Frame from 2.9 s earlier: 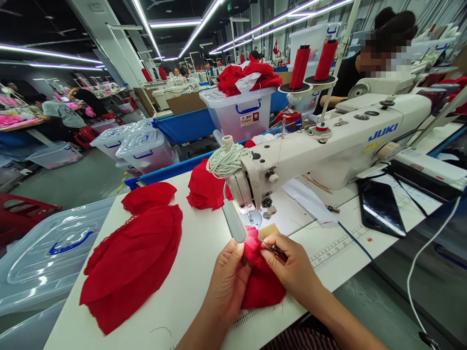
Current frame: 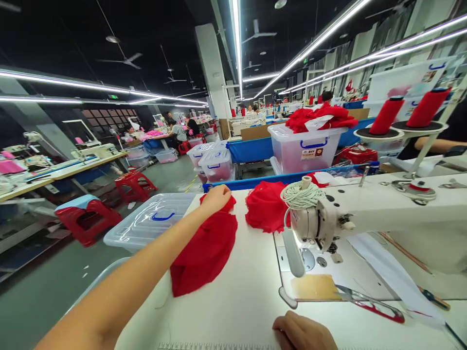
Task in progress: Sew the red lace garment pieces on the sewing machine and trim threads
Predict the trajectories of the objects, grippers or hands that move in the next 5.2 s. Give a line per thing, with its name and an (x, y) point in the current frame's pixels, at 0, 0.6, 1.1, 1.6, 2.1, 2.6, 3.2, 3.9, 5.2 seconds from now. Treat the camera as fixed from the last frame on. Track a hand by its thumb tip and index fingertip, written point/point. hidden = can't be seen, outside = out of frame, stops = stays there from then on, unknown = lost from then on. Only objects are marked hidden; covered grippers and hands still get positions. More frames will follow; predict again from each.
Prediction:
red lace fabric piece: (207, 248) (207, 248) (202, 251) (204, 249) (247, 299) (292, 309) (304, 313) (306, 312) (350, 338)
left hand: (232, 194)/(229, 192) (200, 215)/(199, 214) (210, 220)/(210, 214) (209, 213)/(209, 215) (237, 259)/(237, 246) (281, 264)/(278, 262) (284, 267)/(293, 266) (279, 268)/(286, 261) (316, 293)/(312, 293)

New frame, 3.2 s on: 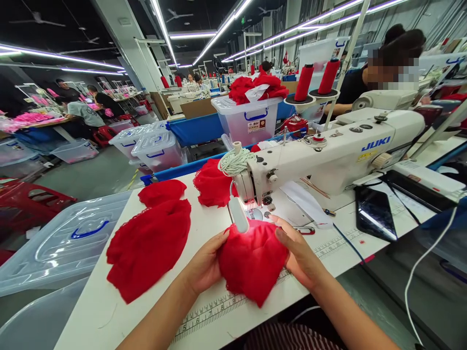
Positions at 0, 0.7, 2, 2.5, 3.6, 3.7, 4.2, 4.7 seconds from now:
red lace fabric piece: (252, 261) (256, 259) (283, 261) (275, 262) (246, 242) (238, 240) (236, 238) (263, 282)
left hand: (232, 232)/(240, 229) (229, 236)/(235, 227) (256, 242)/(255, 243) (256, 237)/(253, 241) (214, 223)/(218, 219) (210, 222)/(214, 218) (208, 220)/(213, 216) (254, 241)/(250, 251)
right hand: (276, 228)/(270, 215) (281, 241)/(277, 219) (279, 218)/(279, 221) (269, 223)/(265, 226) (271, 229)/(267, 224) (267, 233)/(258, 221) (259, 233)/(258, 216) (267, 237)/(264, 240)

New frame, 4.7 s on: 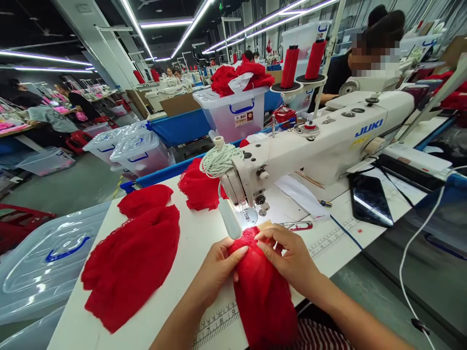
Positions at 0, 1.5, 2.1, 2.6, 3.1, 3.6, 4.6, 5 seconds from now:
red lace fabric piece: (263, 290) (261, 296) (262, 295) (261, 294) (260, 295) (259, 295) (263, 300) (267, 287)
red-handled thread snips: (296, 226) (257, 241) (257, 247) (253, 242) (246, 246) (244, 244) (269, 240) (283, 235)
left hand: (250, 247)/(246, 258) (229, 237)/(232, 246) (236, 245)/(237, 251) (229, 239)/(232, 252) (233, 238)/(231, 249) (233, 237)/(229, 250) (245, 254)/(242, 256) (255, 255)/(243, 256)
right hand: (264, 241)/(260, 244) (261, 240)/(252, 239) (262, 248)/(262, 249) (260, 240)/(255, 242) (254, 244)/(246, 245) (252, 240)/(252, 256) (261, 238)/(259, 243) (270, 232)/(271, 240)

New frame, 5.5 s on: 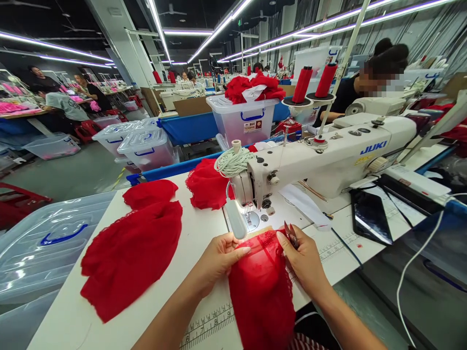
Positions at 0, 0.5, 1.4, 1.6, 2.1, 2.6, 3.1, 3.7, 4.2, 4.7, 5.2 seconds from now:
red lace fabric piece: (261, 288) (258, 279) (256, 276) (255, 276) (253, 280) (251, 286) stops
red-handled thread snips: (291, 234) (301, 234) (261, 248) (257, 248) (256, 249) (256, 250) (254, 249) (255, 250) (254, 250) (257, 239) (266, 246)
left hand: (252, 247)/(241, 253) (243, 246)/(238, 260) (253, 248)/(249, 253) (252, 250)/(250, 252) (252, 251)/(251, 253) (252, 252)/(251, 255) (253, 254)/(250, 263) (252, 253)/(250, 257) (250, 253)/(249, 258) (254, 257)/(249, 266) (250, 252)/(243, 253)
right hand: (278, 232)/(281, 244) (290, 232)/(288, 236) (265, 254)/(264, 244) (262, 254)/(261, 245) (260, 255)/(259, 246) (258, 253)/(254, 250) (257, 253)/(253, 249) (259, 255)/(256, 245) (258, 255)/(255, 245) (261, 247)/(256, 239) (259, 244)/(259, 255)

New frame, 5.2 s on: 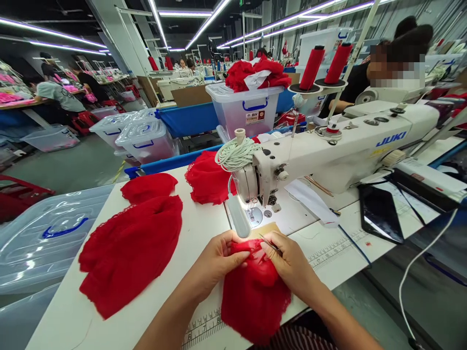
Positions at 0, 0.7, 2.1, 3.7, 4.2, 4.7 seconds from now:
red lace fabric piece: (255, 291) (249, 292) (248, 302) hidden hidden (247, 295)
red-handled thread snips: (271, 244) (265, 243) (264, 272) hidden hidden (273, 257)
left hand: (254, 252)/(246, 251) (251, 244)/(242, 258) (259, 252)/(262, 254) unknown
right hand: (263, 242)/(263, 254) (271, 249)/(264, 237) (271, 254)/(255, 252) unknown

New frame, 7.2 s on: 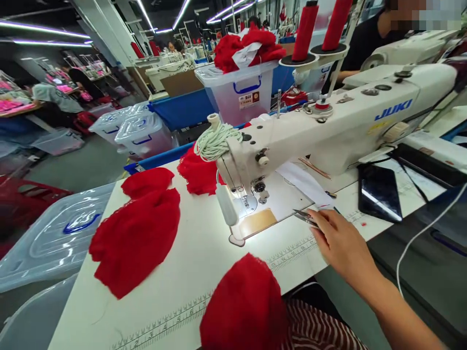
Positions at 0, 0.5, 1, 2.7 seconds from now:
red lace fabric piece: (244, 306) (243, 308) (242, 310) (254, 222)
right hand: (316, 225)/(309, 212) (277, 265)/(262, 265) (248, 274)/(248, 284) (365, 185)/(408, 179)

